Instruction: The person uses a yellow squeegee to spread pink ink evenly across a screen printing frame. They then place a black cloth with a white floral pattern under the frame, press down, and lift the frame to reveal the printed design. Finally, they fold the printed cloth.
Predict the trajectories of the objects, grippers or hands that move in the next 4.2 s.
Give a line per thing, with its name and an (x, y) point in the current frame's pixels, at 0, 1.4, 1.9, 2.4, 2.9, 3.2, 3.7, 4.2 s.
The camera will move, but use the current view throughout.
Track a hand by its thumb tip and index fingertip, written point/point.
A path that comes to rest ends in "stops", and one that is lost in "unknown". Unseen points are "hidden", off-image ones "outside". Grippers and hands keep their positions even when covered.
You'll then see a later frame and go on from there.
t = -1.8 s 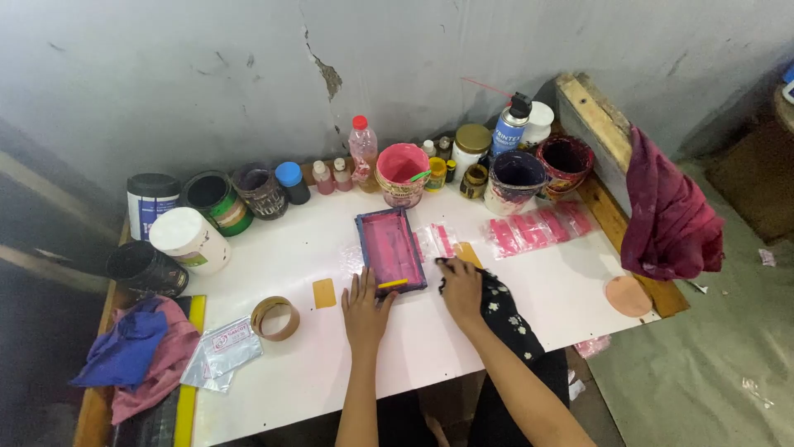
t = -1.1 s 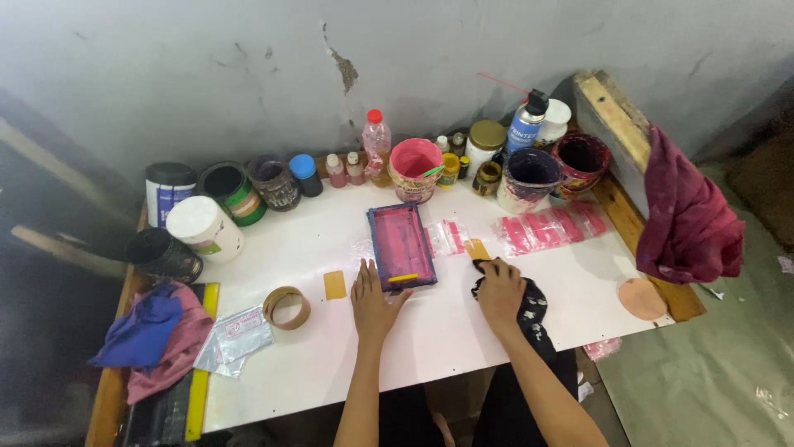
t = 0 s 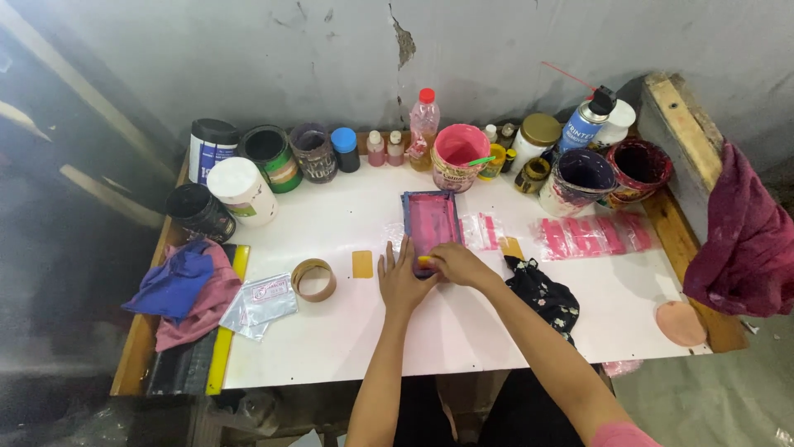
yellow squeegee: (429, 260) (433, 224) (421, 220) (428, 205) (427, 235) (430, 260) (436, 196) (437, 227)
right hand: (428, 260)/(427, 263) (430, 223)/(433, 230) (420, 221)/(424, 223) (428, 205)/(429, 210) (430, 240)/(427, 237) (435, 264)/(431, 260) (441, 195)/(440, 200) (444, 229)/(443, 230)

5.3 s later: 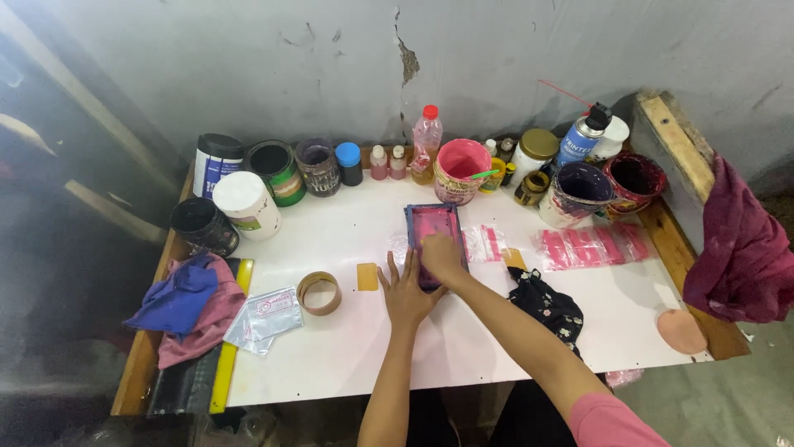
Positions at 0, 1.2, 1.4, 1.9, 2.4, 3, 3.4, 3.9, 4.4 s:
yellow squeegee: (429, 243) (432, 220) (429, 210) (427, 214) (425, 225) (430, 257) (421, 216) (426, 259) (431, 214)
left hand: (450, 288)/(416, 251) (452, 287)/(416, 251) (452, 285)/(416, 250) (416, 243)/(409, 224) stops
right hand: (426, 247)/(427, 249) (426, 222)/(432, 224) (431, 212)/(433, 212) (430, 214)/(434, 214) (428, 225)/(428, 224) (434, 264)/(430, 267) (421, 218)/(418, 220) (428, 259)/(425, 263) (433, 218)/(427, 218)

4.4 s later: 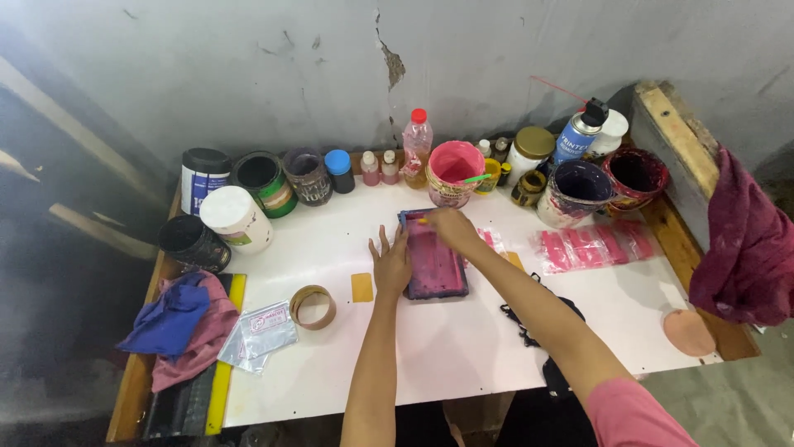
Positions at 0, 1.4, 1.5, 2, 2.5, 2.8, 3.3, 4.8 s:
yellow squeegee: (426, 221) (433, 239) (434, 252) (438, 249) (425, 228) (423, 226) (420, 224) (438, 273)
right hand: (427, 224)/(422, 225) (439, 241)/(430, 241) (441, 255)/(434, 254) (435, 255)/(440, 257) (419, 229)/(429, 236) (420, 229)/(427, 233) (421, 228)/(416, 225) (446, 274)/(434, 272)

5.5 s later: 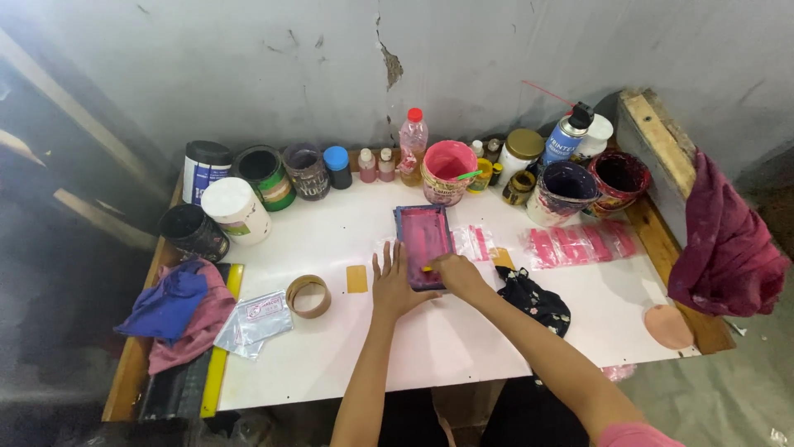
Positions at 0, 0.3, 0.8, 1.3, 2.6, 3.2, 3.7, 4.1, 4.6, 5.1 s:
yellow squeegee: (431, 268) (431, 275) (418, 216) (414, 252) (426, 229) (424, 239) (429, 250) (414, 242) (415, 234) (419, 213)
right hand: (437, 270)/(428, 271) (436, 284)/(433, 280) (418, 220)/(413, 222) (419, 254)/(411, 255) (430, 235)/(425, 233) (433, 241)/(433, 244) (428, 259)/(437, 261) (412, 244)/(414, 247) (415, 235)/(415, 240) (421, 216)/(424, 216)

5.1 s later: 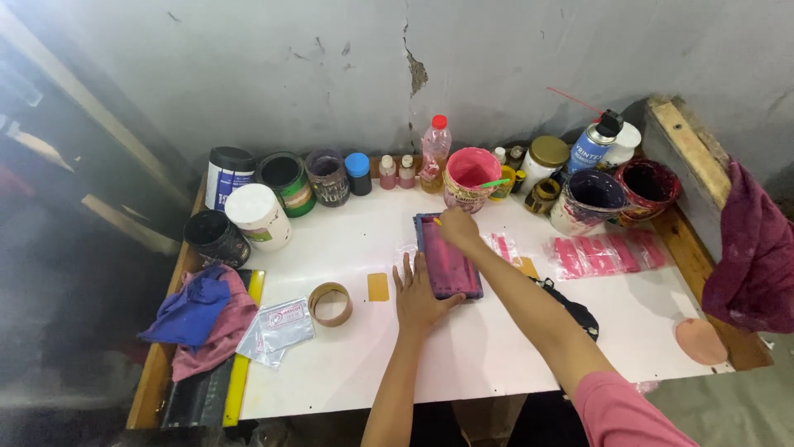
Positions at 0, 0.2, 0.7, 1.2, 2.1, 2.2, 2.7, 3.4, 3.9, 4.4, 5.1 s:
yellow squeegee: (440, 222) (435, 222) (441, 260) (447, 257) (455, 281) (457, 287) (456, 286) (438, 223) (438, 255) (460, 276) (445, 252)
left hand: (467, 298)/(422, 255) (468, 297)/(424, 255) (468, 299)/(424, 256) (467, 299)/(423, 257) (466, 299)/(425, 257) (467, 299)/(425, 258) (428, 272)/(421, 246) (426, 261)/(424, 239) (423, 263)/(422, 243) (424, 262)/(427, 243) (426, 262)/(429, 241)
right hand: (442, 226)/(446, 225) (437, 224)/(443, 222) (446, 260)/(438, 259) (451, 269)/(450, 269) (461, 284)/(455, 284) (464, 289)/(455, 289) (461, 287)/(457, 286) (441, 230)/(438, 231) (441, 254)/(430, 254) (466, 269)/(451, 278) (451, 247)/(436, 252)

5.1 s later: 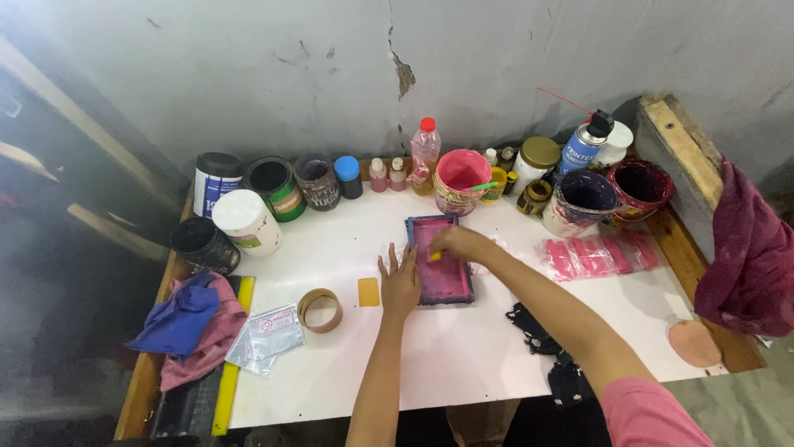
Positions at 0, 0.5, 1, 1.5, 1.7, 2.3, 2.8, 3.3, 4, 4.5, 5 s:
yellow squeegee: (435, 256) (432, 225) (432, 274) (436, 229) (435, 236) (443, 284) (427, 258) (426, 231) (431, 264) (433, 292) (443, 297)
right hand: (442, 251)/(426, 257) (439, 226)/(428, 227) (437, 274)/(429, 275) (442, 235)/(433, 236) (438, 239)/(436, 239) (450, 292)/(448, 290) (422, 260)/(429, 264) (419, 232)/(430, 238) (434, 263)/(429, 262) (438, 293)/(437, 294) (437, 304)/(442, 272)

